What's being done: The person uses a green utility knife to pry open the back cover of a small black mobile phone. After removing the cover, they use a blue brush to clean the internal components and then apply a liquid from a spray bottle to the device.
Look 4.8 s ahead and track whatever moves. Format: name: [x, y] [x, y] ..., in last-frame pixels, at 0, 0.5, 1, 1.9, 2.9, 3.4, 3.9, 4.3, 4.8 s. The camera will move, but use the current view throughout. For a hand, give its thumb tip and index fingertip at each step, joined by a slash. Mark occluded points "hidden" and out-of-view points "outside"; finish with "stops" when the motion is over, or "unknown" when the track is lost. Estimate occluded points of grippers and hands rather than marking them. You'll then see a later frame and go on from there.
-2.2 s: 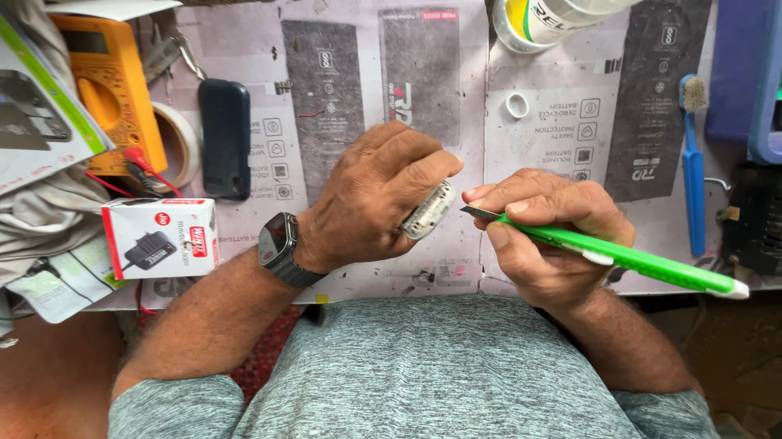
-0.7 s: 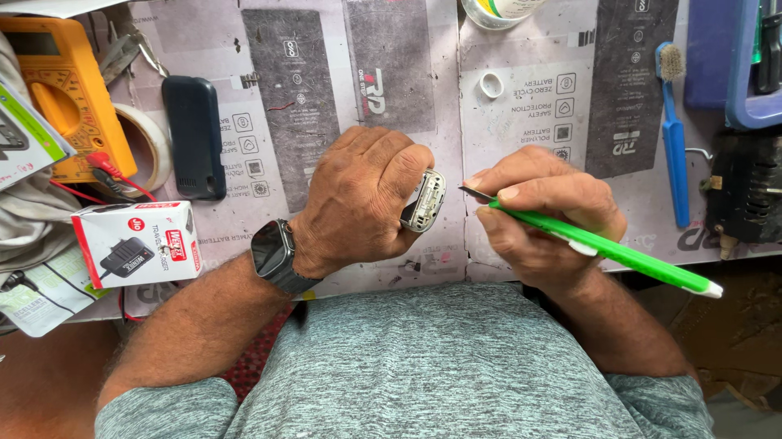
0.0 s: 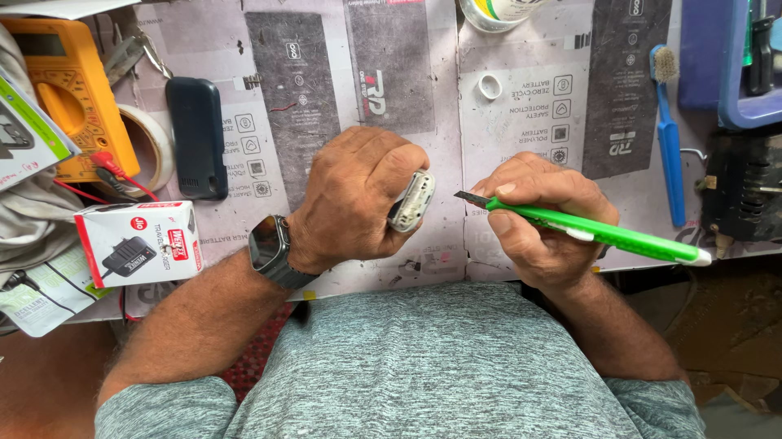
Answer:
small black and white mobile phone: [412, 201] [398, 204] [401, 208] [407, 206] [393, 195] [393, 197] [392, 196] [400, 206] [421, 200]
green utility knife: [584, 228] [580, 234] [571, 257] [569, 254] [596, 236] [594, 236] [594, 237] [591, 236] [577, 240]
left hand: [427, 192]/[424, 166] [417, 194]/[421, 172] [419, 198]/[422, 175] [435, 208]/[421, 175] [414, 186]/[415, 164] [415, 186]/[415, 167] [412, 186]/[415, 166] [419, 199]/[415, 171] [422, 184]/[419, 159]
right hand: [495, 205]/[506, 190] [484, 210]/[496, 196] [457, 225]/[482, 210] [458, 219]/[483, 208] [491, 199]/[517, 191] [486, 200]/[511, 191] [485, 201]/[510, 191] [486, 204]/[509, 193] [476, 205]/[493, 199]

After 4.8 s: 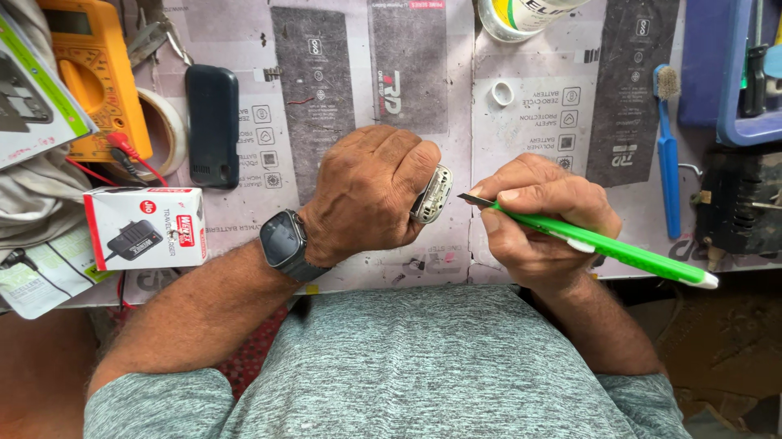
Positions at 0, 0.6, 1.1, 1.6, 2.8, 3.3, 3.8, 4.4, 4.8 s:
green utility knife: [590, 239] [581, 236] [574, 244] [583, 237] [574, 242] [583, 242] [581, 242] [578, 248] [584, 248]
left hand: [434, 179]/[433, 153] [435, 169]/[435, 153] [433, 171]/[435, 153] [428, 169]/[432, 149] [429, 168]/[428, 154] [445, 196]/[435, 158] [442, 202]/[431, 171] stops
right hand: [488, 201]/[508, 195] [484, 199]/[507, 192] [478, 203]/[495, 197] [486, 201]/[509, 192] [480, 202]/[503, 192] [479, 208]/[507, 198] [477, 207]/[498, 201] [474, 208]/[496, 200] [474, 215]/[497, 205]

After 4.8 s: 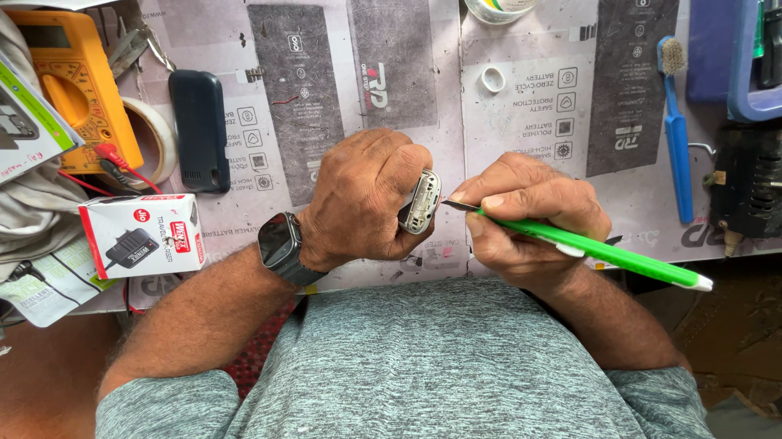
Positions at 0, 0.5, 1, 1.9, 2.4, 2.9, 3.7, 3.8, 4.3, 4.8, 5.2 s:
green utility knife: [579, 244] [571, 247] [574, 256] [570, 248] [573, 244] [579, 236] [580, 237] [576, 242] [575, 240] [574, 239] [588, 226]
right hand: [467, 211]/[488, 202] [461, 215]/[484, 204] [465, 214]/[487, 205] [462, 214]/[482, 200] [470, 207]/[484, 197] [471, 210]/[483, 198] [471, 210]/[485, 190] [470, 205]/[483, 186] [475, 206]/[490, 188] [459, 199]/[482, 191] [503, 201]/[499, 176]

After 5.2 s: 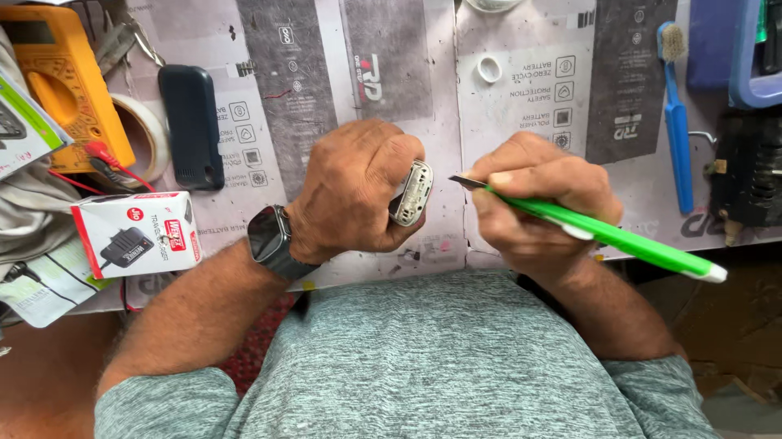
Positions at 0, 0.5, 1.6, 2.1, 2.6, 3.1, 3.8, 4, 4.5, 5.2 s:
small black and white mobile phone: [412, 193] [415, 205] [404, 202] [391, 208] [397, 208] [397, 208] [400, 209] [400, 201] [403, 195] [406, 190]
green utility knife: [588, 227] [596, 241] [588, 237] [577, 260] [554, 253] [554, 240] [560, 255] [563, 249] [563, 265] [574, 251]
left hand: [423, 190]/[414, 165] [446, 204]/[437, 165] [444, 216]/[415, 173] [402, 218]/[412, 162] [403, 220]/[419, 166] [402, 221]/[419, 171] [409, 214]/[413, 169] [433, 204]/[401, 167] [444, 210]/[392, 172] [449, 220]/[395, 167]
right hand: [502, 203]/[497, 178] [475, 225]/[490, 198] [484, 220]/[496, 200] [465, 232]/[474, 224] [443, 227]/[451, 216] [447, 224]/[452, 214] [442, 231]/[455, 219] [445, 222]/[459, 211] [442, 219]/[464, 207] [451, 211]/[475, 198]

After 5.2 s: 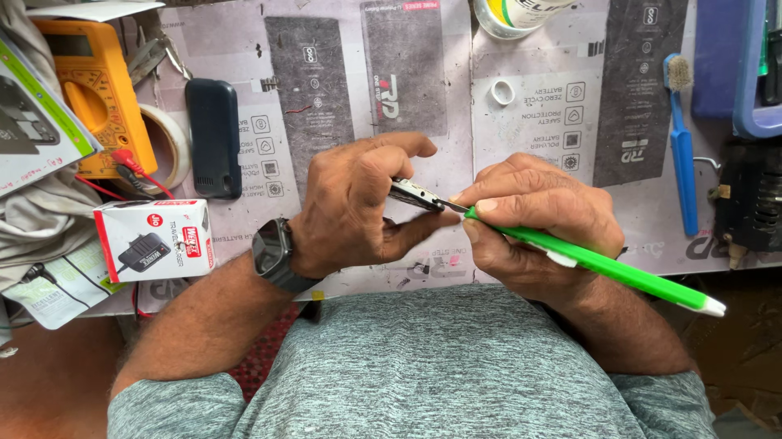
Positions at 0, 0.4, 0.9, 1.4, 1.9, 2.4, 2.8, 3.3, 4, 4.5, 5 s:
green utility knife: [584, 257] [579, 262] [590, 242] [579, 238] [578, 240] [579, 247] [578, 240] [584, 241] [575, 243] [573, 243] [568, 245]
left hand: [458, 225]/[406, 171] [454, 208]/[416, 170] [448, 198]/[444, 166] [451, 204]/[441, 158] [450, 200]/[442, 157] [449, 197]/[442, 157] [437, 188]/[438, 149] stops
right hand: [460, 216]/[485, 204] [459, 212]/[483, 205] [476, 210]/[490, 200] [474, 210]/[493, 195] [476, 206]/[494, 197] [477, 209]/[492, 200] [473, 200]/[489, 193] [480, 200]/[497, 193] [474, 202]/[488, 196] [474, 199]/[488, 195] [466, 203]/[485, 196]

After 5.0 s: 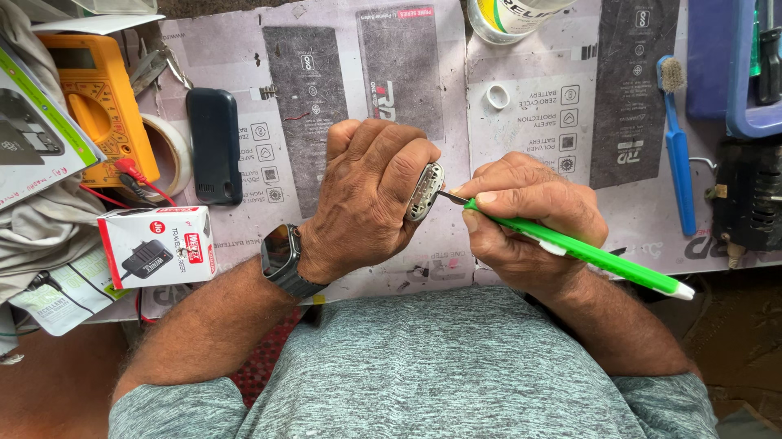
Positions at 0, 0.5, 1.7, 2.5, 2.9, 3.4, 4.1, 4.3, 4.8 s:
right hand: [466, 203]/[484, 196] [466, 205]/[485, 200] [472, 200]/[492, 188] [474, 209]/[490, 198] [477, 198]/[497, 190] [473, 201]/[491, 192] [479, 198]/[501, 192] [473, 209]/[496, 200] [471, 208]/[489, 200]

